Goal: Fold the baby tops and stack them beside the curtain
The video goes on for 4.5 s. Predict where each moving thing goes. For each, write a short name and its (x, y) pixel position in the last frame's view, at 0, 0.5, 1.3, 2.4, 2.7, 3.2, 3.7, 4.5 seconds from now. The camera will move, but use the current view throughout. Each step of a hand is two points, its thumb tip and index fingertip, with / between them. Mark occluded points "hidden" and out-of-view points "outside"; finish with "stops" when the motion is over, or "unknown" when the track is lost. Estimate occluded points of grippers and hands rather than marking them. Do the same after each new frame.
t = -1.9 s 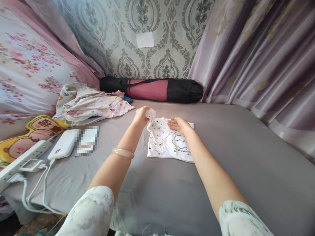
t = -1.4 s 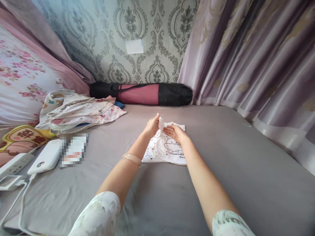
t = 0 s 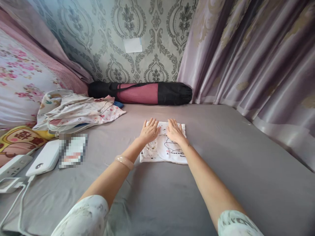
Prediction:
left hand: (159, 128)/(159, 122) (161, 132)/(160, 126) (163, 131)/(161, 125) (161, 129)/(157, 123) (162, 141)/(160, 131) (163, 152)/(163, 141) (161, 165)/(162, 149) (155, 162)/(155, 148)
right hand: (169, 128)/(168, 121) (162, 135)/(161, 127) (165, 131)/(164, 125) (170, 127)/(173, 122) (169, 139)/(168, 130) (167, 150)/(164, 140) (165, 163)/(161, 150) (176, 151)/(180, 140)

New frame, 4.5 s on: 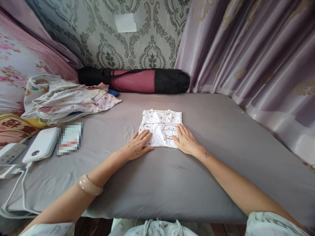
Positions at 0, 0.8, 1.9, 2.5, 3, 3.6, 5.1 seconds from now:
white patterned baby top: (161, 128) (162, 129) (162, 120) stops
left hand: (153, 147)/(152, 134) (140, 146)/(141, 149) (144, 118)/(147, 118) (146, 112)/(147, 112) (146, 111)/(145, 112) (145, 109)/(142, 110) (154, 116)/(150, 111)
right hand: (173, 137)/(177, 127) (183, 147)/(177, 148) (181, 120)/(177, 117) (180, 113)/(177, 112) (180, 112)/(181, 113) (182, 110)/(181, 113) (171, 117)/(173, 112)

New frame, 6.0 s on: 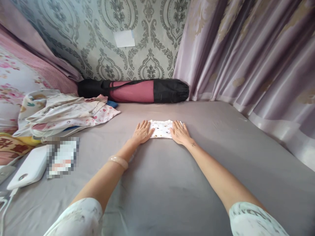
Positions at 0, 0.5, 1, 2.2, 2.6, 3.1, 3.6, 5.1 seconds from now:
left hand: (153, 129)/(150, 123) (158, 130)/(157, 124) (160, 129)/(160, 124) (140, 127)/(141, 123) (138, 126)/(140, 123) (137, 124)/(141, 123) (139, 125)/(141, 121) (151, 133)/(149, 126)
right hand: (171, 129)/(173, 123) (166, 130)/(167, 123) (164, 129)/(164, 123) (151, 127)/(153, 121) (148, 127)/(150, 121) (141, 128)/(144, 121) (139, 130)/(141, 122) (167, 128)/(169, 122)

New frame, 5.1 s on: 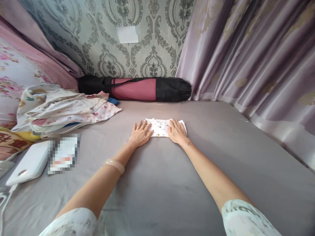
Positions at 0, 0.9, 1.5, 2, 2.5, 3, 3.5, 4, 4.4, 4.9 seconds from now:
white patterned baby top: (163, 128) (164, 128) (164, 128) (164, 127) (165, 124) (164, 138) stops
left hand: (153, 131)/(152, 124) (152, 123)/(155, 122) (150, 124)/(150, 121) (149, 122)/(151, 119) (146, 120)/(148, 118) (142, 143)/(150, 144) (153, 138)/(157, 131) (161, 136)/(160, 128) stops
right hand: (170, 127)/(171, 121) (176, 124)/(175, 123) (179, 125)/(178, 123) (180, 123)/(179, 122) (188, 123)/(183, 122) (188, 145)/(181, 145) (175, 140)/(169, 133) (163, 137)/(162, 129) (166, 135)/(164, 127) (167, 136)/(166, 128)

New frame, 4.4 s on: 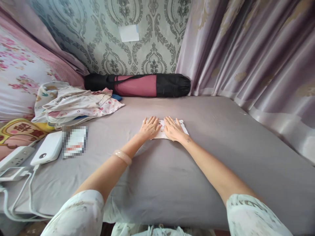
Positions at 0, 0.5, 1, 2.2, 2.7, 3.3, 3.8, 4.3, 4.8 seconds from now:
left hand: (160, 126)/(160, 120) (160, 127)/(159, 121) (156, 127)/(154, 121) (142, 125)/(143, 121) (131, 119)/(133, 118) (129, 119)/(130, 119) stops
right hand: (165, 127)/(164, 120) (167, 127)/(166, 121) (170, 126)/(171, 120) (172, 128)/(173, 122) (161, 126)/(162, 119) (156, 125)/(156, 118) (153, 125)/(153, 119) (148, 127)/(149, 121) (139, 127)/(142, 121)

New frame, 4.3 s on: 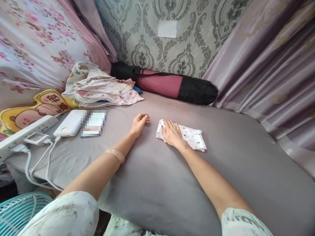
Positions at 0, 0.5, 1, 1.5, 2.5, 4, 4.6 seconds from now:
left hand: (148, 115)/(148, 116) (148, 115)/(148, 115) (149, 115)/(149, 115) (149, 115)/(149, 116) (149, 116)/(149, 116) (150, 118)/(149, 117) (159, 124)/(155, 125)
right hand: (164, 128)/(165, 122) (155, 126)/(159, 120) (159, 127)/(160, 120) (163, 126)/(166, 119) (172, 130)/(174, 124) (189, 135)/(190, 129) (204, 137)/(204, 144)

